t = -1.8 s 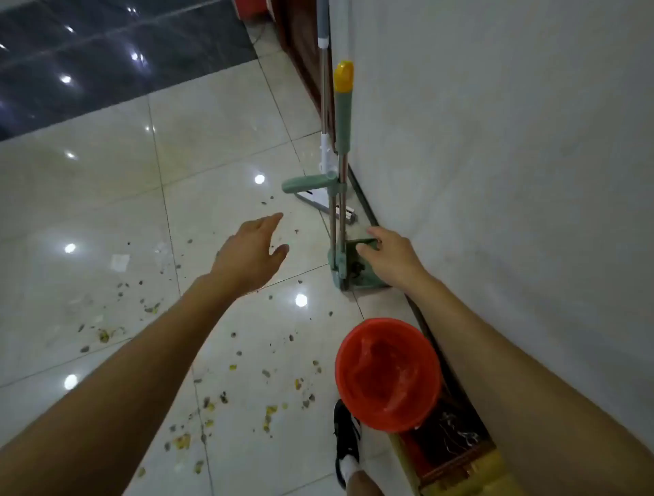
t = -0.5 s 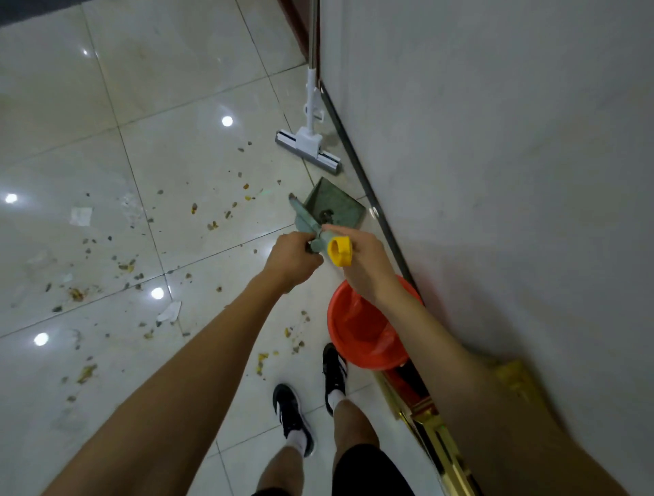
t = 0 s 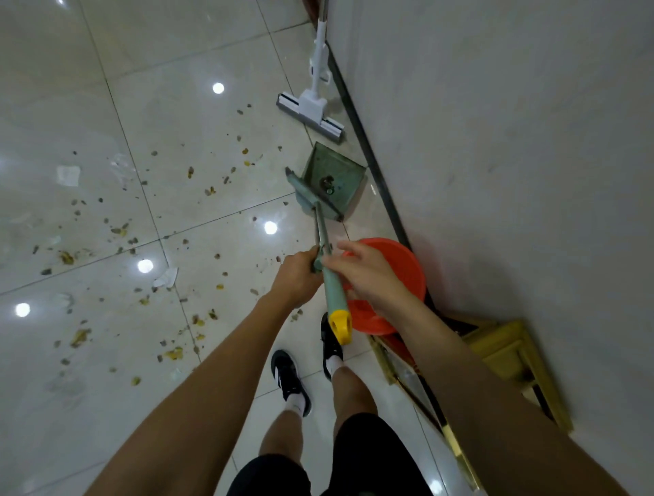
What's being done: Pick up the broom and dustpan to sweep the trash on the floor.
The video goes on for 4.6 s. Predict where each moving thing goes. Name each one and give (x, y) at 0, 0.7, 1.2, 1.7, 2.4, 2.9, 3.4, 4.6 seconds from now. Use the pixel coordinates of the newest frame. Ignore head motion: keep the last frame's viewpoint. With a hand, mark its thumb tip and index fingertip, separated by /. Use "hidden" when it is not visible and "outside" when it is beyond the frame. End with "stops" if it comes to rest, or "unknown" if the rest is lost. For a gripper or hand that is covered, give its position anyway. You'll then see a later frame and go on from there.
green broom with yellow-tipped metal handle: (325, 243) (346, 257) (302, 234) (252, 227) (326, 239) (328, 267) (269, 324) (276, 440)
green long-handled dustpan: (331, 184) (332, 188) (249, 150) (169, 214) (239, 280) (237, 291) (166, 371) outside
left hand: (326, 268)/(324, 256) (336, 290)/(331, 290) (296, 269)/(289, 265) (221, 293)/(218, 292) (207, 337)/(208, 350) (193, 349)/(191, 349) (122, 402)/(124, 405) outside
right hand: (325, 259)/(330, 249) (353, 310)/(350, 308) (327, 285)/(320, 283) (313, 276)/(305, 269) (342, 277)/(344, 278) (351, 314)/(349, 312) (294, 374)/(299, 372) (300, 480)/(293, 462)

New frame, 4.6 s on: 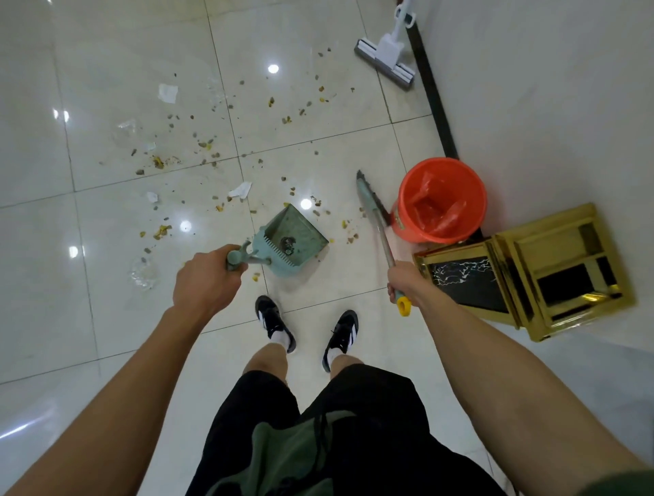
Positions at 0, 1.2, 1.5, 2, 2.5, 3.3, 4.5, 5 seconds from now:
green broom with yellow-tipped metal handle: (384, 241) (307, 271) (330, 295) (216, 290) (103, 265) (115, 279) (241, 347) (233, 294)
green long-handled dustpan: (288, 241) (203, 251) (233, 272) (145, 286) (3, 284) (59, 343) (255, 450) (238, 373)
left hand: (241, 258)/(240, 254) (169, 261)/(171, 257) (183, 277)/(187, 272) (89, 295)/(94, 291) outside (25, 390)/(33, 385) (279, 488)/(275, 487) (260, 403)/(270, 410)
right hand: (398, 281)/(388, 276) (317, 315)/(316, 302) (330, 345)/(328, 337) (213, 330)/(204, 330) (115, 294)/(112, 290) (153, 293)/(157, 291) (282, 313)/(286, 310) (265, 250)/(264, 252)

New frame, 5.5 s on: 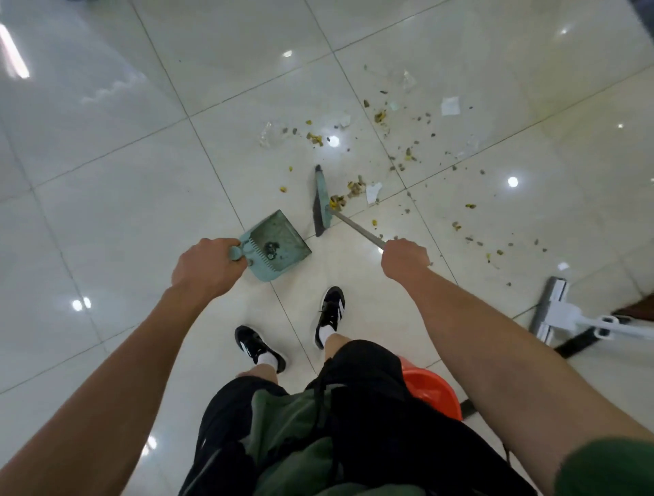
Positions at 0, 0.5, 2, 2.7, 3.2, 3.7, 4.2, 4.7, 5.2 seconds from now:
green broom with yellow-tipped metal handle: (356, 227) (312, 185) (308, 189) (301, 197) (281, 147) (264, 91) (282, 43) (332, 73) (328, 34)
green long-handled dustpan: (273, 246) (240, 204) (206, 160) (203, 171) (192, 124) (167, 65) (212, 5) (268, 9) outside
left hand: (241, 258)/(238, 262) (200, 213)/(198, 221) (179, 168)/(184, 171) (183, 173)/(185, 172) (168, 116)/(170, 120) (135, 65)/(131, 74) outside/(183, 6) outside outside
right hand: (398, 258)/(394, 254) (357, 224)/(358, 227) (333, 229)/(329, 233) (334, 241)/(335, 240) (307, 200)/(310, 200) (283, 133)/(284, 142) (295, 79)/(298, 84) (330, 116)/(333, 120) (318, 79)/(323, 85)

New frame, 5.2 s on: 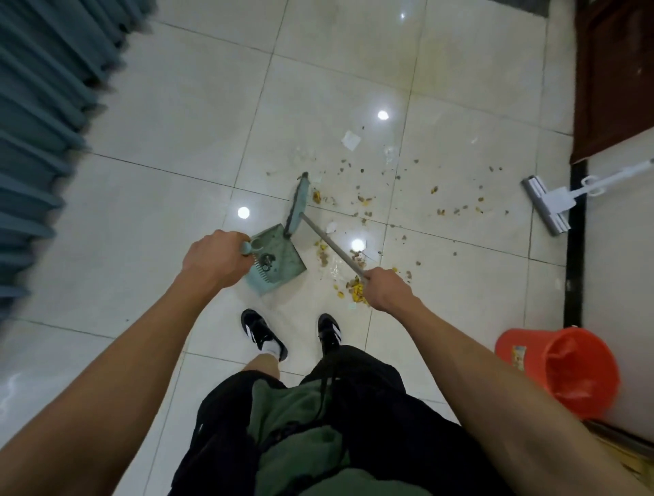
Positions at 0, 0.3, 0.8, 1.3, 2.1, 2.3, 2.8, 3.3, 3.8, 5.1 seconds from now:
green broom with yellow-tipped metal handle: (331, 243) (279, 208) (269, 149) (312, 156) (327, 191) (322, 167) (337, 73) (368, 82) (358, 136) (444, 66)
green long-handled dustpan: (272, 260) (204, 238) (209, 157) (254, 141) (253, 139) (243, 121) (278, 44) (322, 29) (330, 47) (415, 2)
left hand: (251, 254)/(243, 257) (176, 239)/(168, 244) (183, 156)/(177, 158) (229, 130)/(223, 131) (247, 125)/(238, 121) (231, 104)/(224, 104) (259, 30)/(256, 36) (309, 10)/(305, 14) (325, 33)/(327, 35) outside
right hand: (372, 287)/(366, 280) (316, 249)/(313, 244) (294, 179)/(298, 180) (332, 195)/(331, 195) (326, 238)/(329, 237) (320, 215)/(324, 214) (337, 112)/(335, 115) (364, 116)/(360, 121) (339, 166)/(341, 174) (429, 86)/(432, 90)

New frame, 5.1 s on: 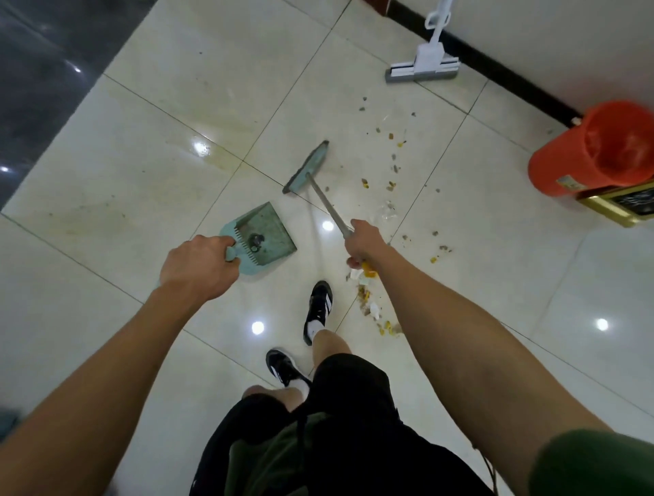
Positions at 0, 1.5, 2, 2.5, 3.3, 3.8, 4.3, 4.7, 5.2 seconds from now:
green broom with yellow-tipped metal handle: (329, 207) (374, 255) (386, 107) (386, 42) (387, 162) (392, 213) (433, 119) (463, 52) (461, 112)
green long-handled dustpan: (260, 238) (285, 246) (324, 64) (341, 15) (342, 70) (352, 114) (372, 55) (413, 14) (439, 42)
left hand: (233, 254)/(231, 249) (253, 232)/(248, 236) (283, 64)/(280, 70) (304, 13)/(301, 18) (316, 51)/(311, 56) (340, 84)/(335, 87) (352, 34)/(349, 35) outside (424, 17)/(421, 13)
right hand: (354, 241)/(349, 230) (383, 320)/(379, 312) (392, 163)/(388, 165) (384, 92)/(380, 93) (374, 214)/(376, 214) (370, 256)/(371, 257) (412, 177)/(407, 174) (450, 85)/(448, 92) (444, 155)/(440, 159)

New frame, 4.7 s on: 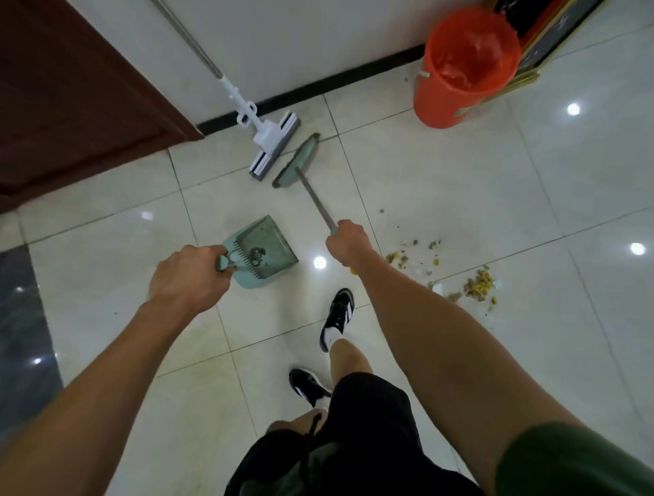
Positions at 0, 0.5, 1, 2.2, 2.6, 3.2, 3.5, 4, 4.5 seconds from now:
green broom with yellow-tipped metal handle: (318, 204) (365, 238) (432, 359) (472, 340) (444, 385) (395, 348) (428, 385) (501, 459) (543, 418)
green long-handled dustpan: (260, 252) (304, 252) (339, 320) (408, 284) (376, 317) (326, 347) (354, 383) (440, 430) (479, 404)
left hand: (228, 264)/(226, 266) (273, 253)/(268, 253) (311, 311)/(307, 309) (385, 270)/(382, 265) (349, 300)/(346, 298) (295, 339)/(293, 336) (336, 370)/(334, 368) (431, 409)/(429, 401) (467, 377)/(463, 373)
right hand: (338, 241)/(338, 235) (392, 289)/(390, 284) (443, 430)/(442, 418) (464, 402)/(460, 394) (431, 458)/(427, 442) (417, 411)/(414, 397) (453, 458)/(446, 442) outside (541, 490)/(530, 471)

